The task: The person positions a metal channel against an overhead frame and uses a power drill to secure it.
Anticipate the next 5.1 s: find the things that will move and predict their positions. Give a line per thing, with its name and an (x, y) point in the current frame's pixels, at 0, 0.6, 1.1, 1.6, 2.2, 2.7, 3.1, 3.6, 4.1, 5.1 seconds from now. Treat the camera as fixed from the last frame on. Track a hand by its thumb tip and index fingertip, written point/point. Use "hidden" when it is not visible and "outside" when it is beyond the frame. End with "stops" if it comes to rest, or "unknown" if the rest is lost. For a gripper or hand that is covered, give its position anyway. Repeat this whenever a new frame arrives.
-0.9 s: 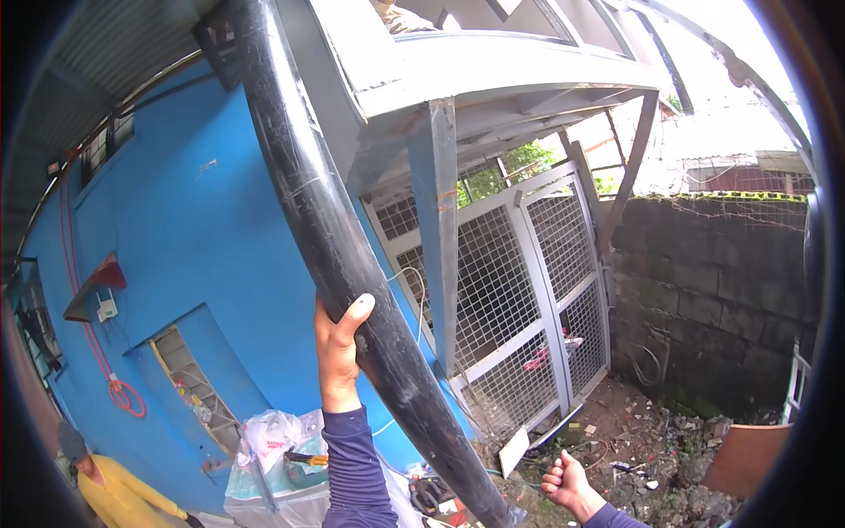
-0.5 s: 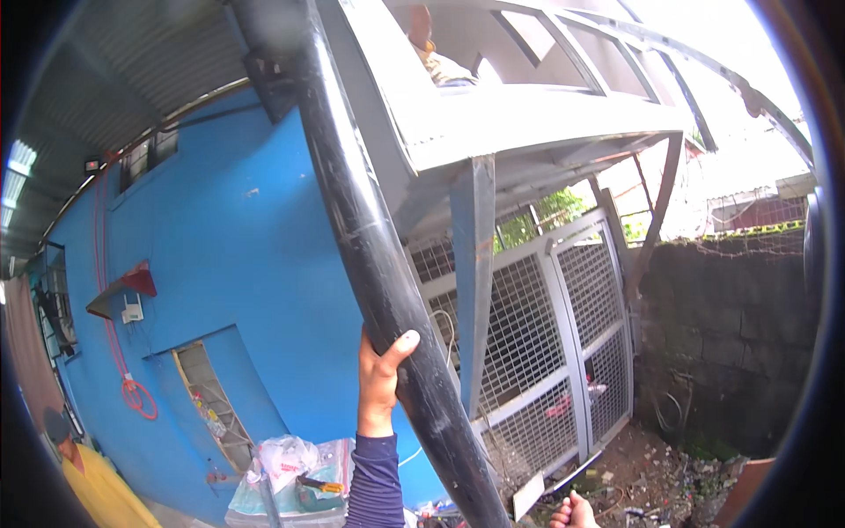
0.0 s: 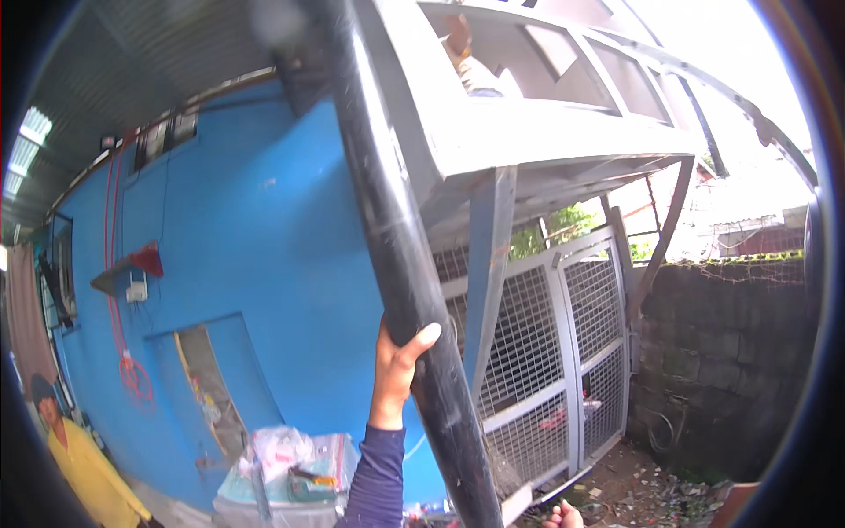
right hand: (566, 499)/(561, 511) (595, 472)/(586, 478) (567, 485)/(556, 497) (553, 499)/(544, 512) (549, 502)/(540, 515) (553, 504)/(546, 518) (553, 505)/(543, 518) (554, 506)/(542, 518) (555, 506)/(543, 518) (554, 511)/(546, 525)

